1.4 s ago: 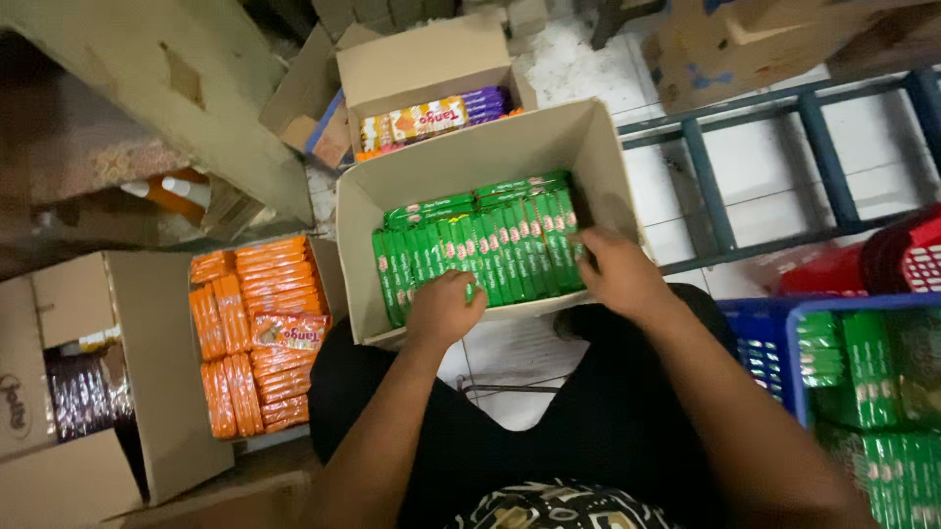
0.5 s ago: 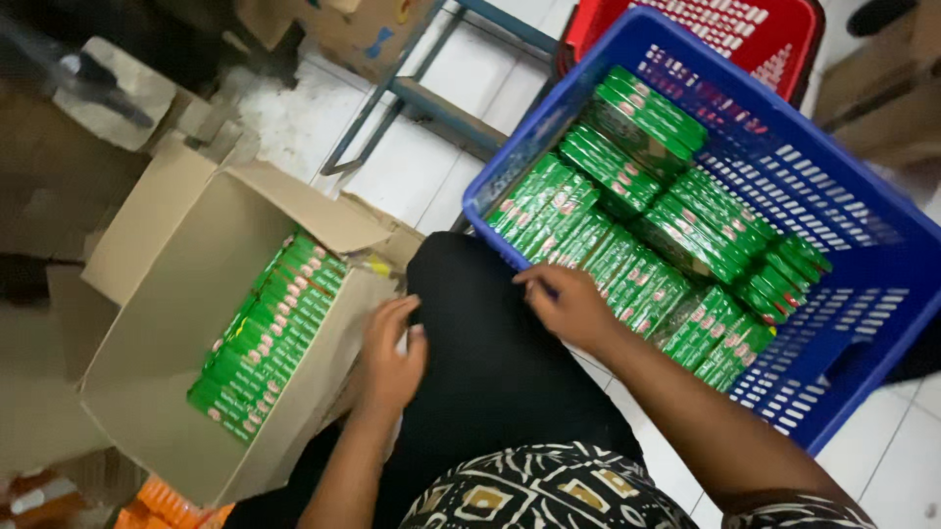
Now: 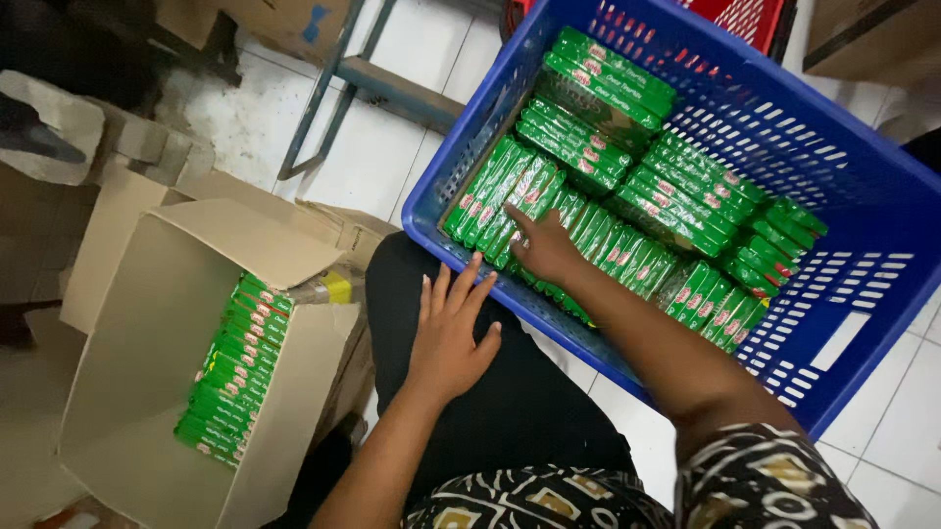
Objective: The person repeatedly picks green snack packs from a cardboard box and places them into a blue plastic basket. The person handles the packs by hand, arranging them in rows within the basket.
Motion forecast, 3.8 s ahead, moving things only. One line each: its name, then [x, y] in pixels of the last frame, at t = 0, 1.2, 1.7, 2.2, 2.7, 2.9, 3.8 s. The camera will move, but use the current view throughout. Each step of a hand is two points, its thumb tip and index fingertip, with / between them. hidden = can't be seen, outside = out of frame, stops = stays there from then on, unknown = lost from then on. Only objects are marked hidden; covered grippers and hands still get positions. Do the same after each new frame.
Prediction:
bundle of green Tango wafer packs: [522, 209] [572, 244] [366, 364] [93, 454] [128, 406] [138, 396] [154, 381]
left hand: [497, 331]/[496, 282] [443, 388]/[459, 371] outside/[190, 515] [232, 471]/[210, 460] [207, 473]/[214, 456] [195, 478]/[204, 457] [199, 478]/[207, 461]
right hand: [515, 249]/[509, 216] [614, 286]/[591, 235] [369, 394]/[348, 365] [97, 499]/[11, 484] [122, 424]/[68, 431] [130, 417]/[77, 422] [144, 425]/[79, 425]

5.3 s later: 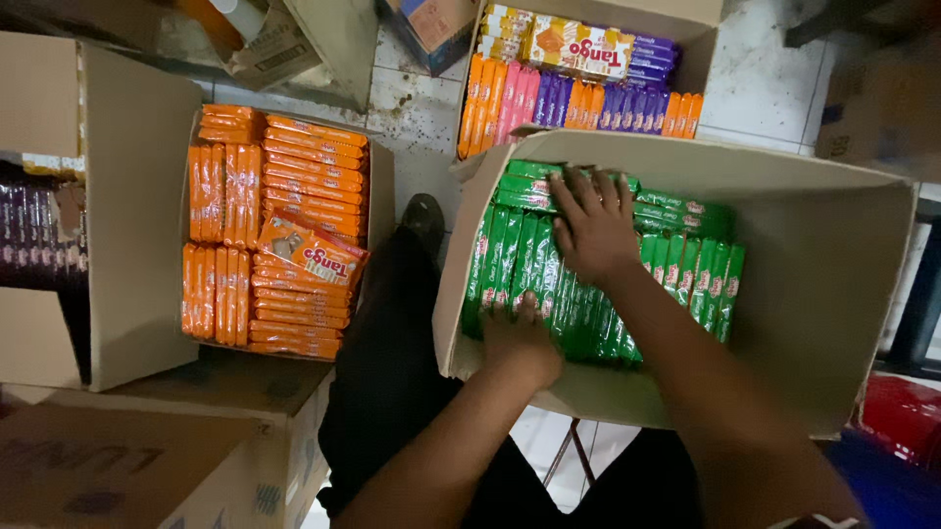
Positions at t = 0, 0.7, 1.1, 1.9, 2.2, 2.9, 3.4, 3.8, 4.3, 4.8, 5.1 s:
bundle of green Tango wafer packs: hidden hidden hidden outside outside outside outside outside outside [804, 265] [751, 213]
left hand: [549, 345]/[537, 321] [556, 375]/[537, 331] outside outside outside outside outside outside [598, 505]/[613, 489] [597, 408]/[578, 368] [596, 373]/[577, 339]
right hand: [557, 230]/[550, 181] [580, 286]/[578, 244] outside outside outside outside outside outside outside [794, 300]/[810, 233] [746, 248]/[755, 195]

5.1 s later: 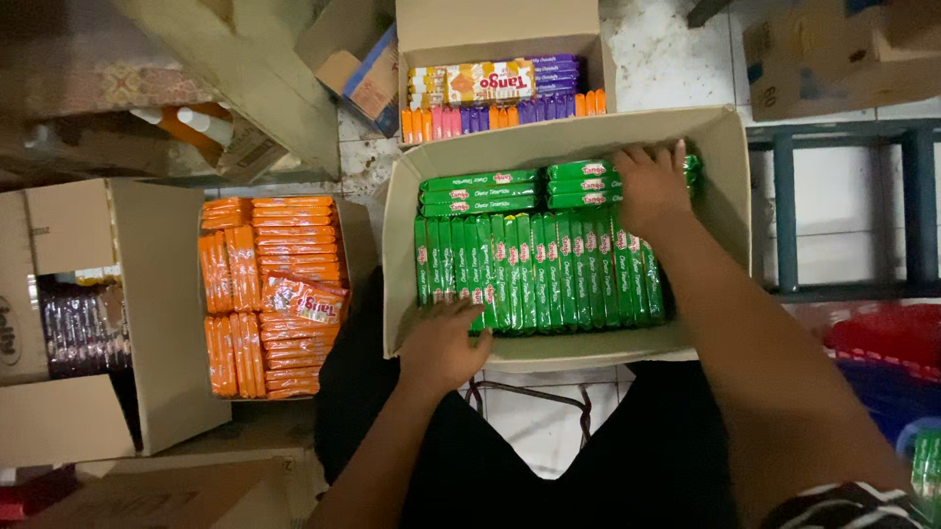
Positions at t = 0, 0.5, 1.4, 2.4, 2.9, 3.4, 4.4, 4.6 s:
bundle of green Tango wafer packs: [617, 181] [601, 181] [619, 224] stops
bundle of green Tango wafer packs: [813, 396] [813, 396] [813, 396] [813, 396] [813, 396] [778, 407] outside [904, 472]
left hand: [492, 334]/[484, 314] [495, 327]/[485, 309] [530, 368]/[520, 356] [609, 459]/[631, 451] outside outside [589, 494]/[612, 491] [441, 440]/[437, 419]
right hand: [627, 210]/[618, 166] [568, 214]/[579, 169] [611, 286]/[613, 252] outside outside/[886, 528] [823, 471]/[829, 459] outside outside

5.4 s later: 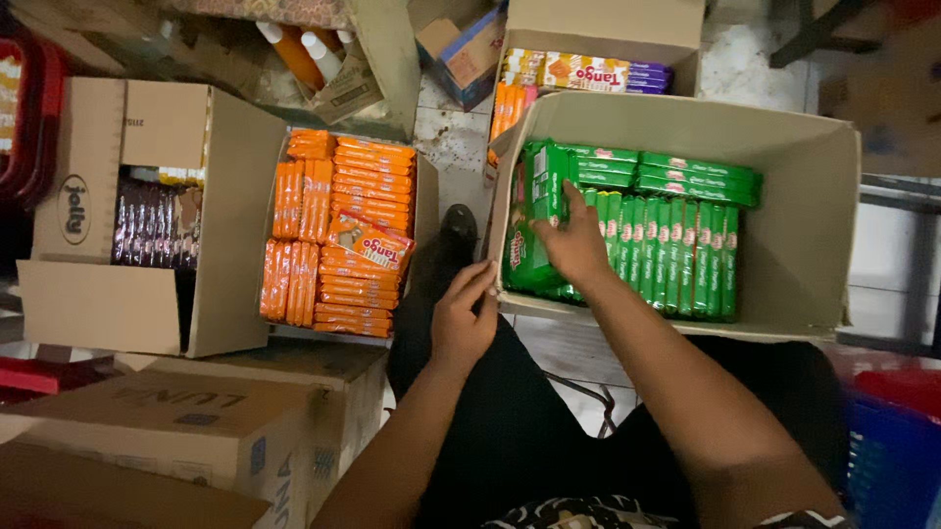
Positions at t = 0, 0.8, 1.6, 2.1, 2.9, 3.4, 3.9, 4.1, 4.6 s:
bundle of green Tango wafer packs: [541, 215] [669, 224] [484, 213] stops
bundle of green Tango wafer packs: outside outside outside outside outside outside [801, 473] [788, 443] [665, 317]
left hand: [493, 298]/[499, 270] [601, 279]/[628, 259] [451, 298]/[432, 308] outside outside outside [711, 453]/[728, 454] [551, 319]/[566, 301] [528, 320]/[499, 279]
right hand: [530, 232]/[564, 192] [619, 261]/[657, 223] [694, 452]/[688, 422] outside outside outside outside outside [706, 409]/[691, 347]

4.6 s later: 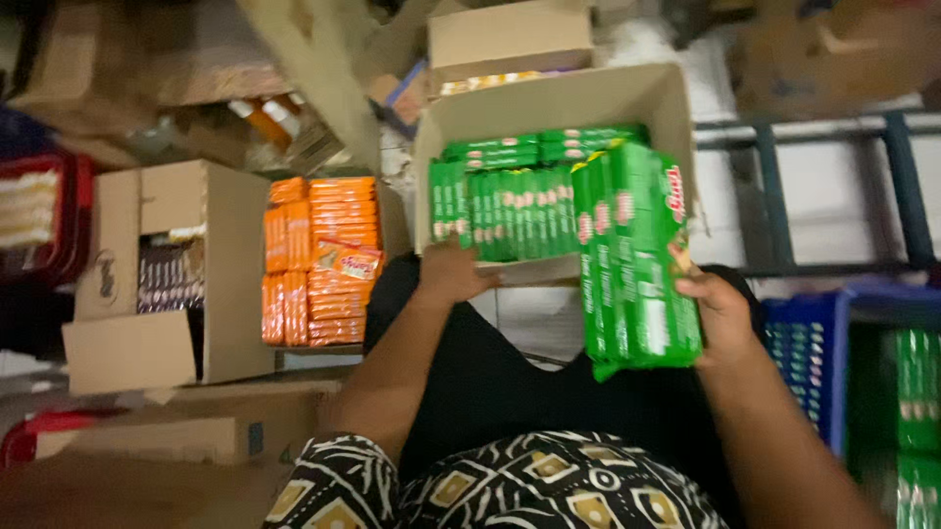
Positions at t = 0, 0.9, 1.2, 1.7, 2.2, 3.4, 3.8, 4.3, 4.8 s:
bundle of green Tango wafer packs: [635, 257] [685, 230] [601, 180] [457, 194] [425, 187] stops
bundle of green Tango wafer packs: outside outside outside outside outside outside [922, 312] [892, 318] [865, 380]
left hand: [509, 284]/[474, 262] [624, 315]/[614, 254] [584, 266]/[557, 216] [474, 269]/[434, 238] [452, 272]/[437, 247] [786, 379]/[827, 370] [782, 376]/[813, 373] [781, 371]/[815, 372] [726, 347]/[741, 353]
right hand: [679, 294]/[650, 250] [661, 232]/[716, 215] [585, 229]/[602, 175] [471, 223]/[453, 202] [492, 239]/[481, 230] [925, 392]/[924, 375] [905, 337]/outside [866, 347]/[934, 329] [890, 404]/[929, 383]

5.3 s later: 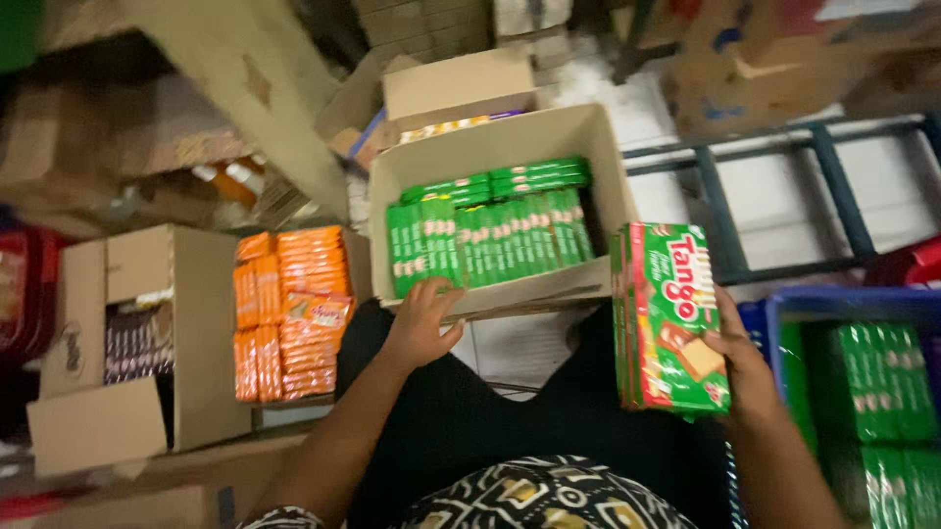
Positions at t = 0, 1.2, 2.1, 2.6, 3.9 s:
bundle of green Tango wafer packs: [670, 317] [500, 218] [447, 224] stops
bundle of green Tango wafer packs: [783, 494] [783, 494] [783, 494] [783, 494] [795, 464]
left hand: [461, 330]/[463, 302] [464, 281]/[450, 274] [407, 306]/[410, 295] [518, 328]/[532, 311] [640, 395]/[653, 391]
right hand: [707, 342]/[705, 283] [494, 264]/[503, 232] [515, 326]/[505, 301] [558, 354]/[545, 343] [744, 457]/[800, 461]

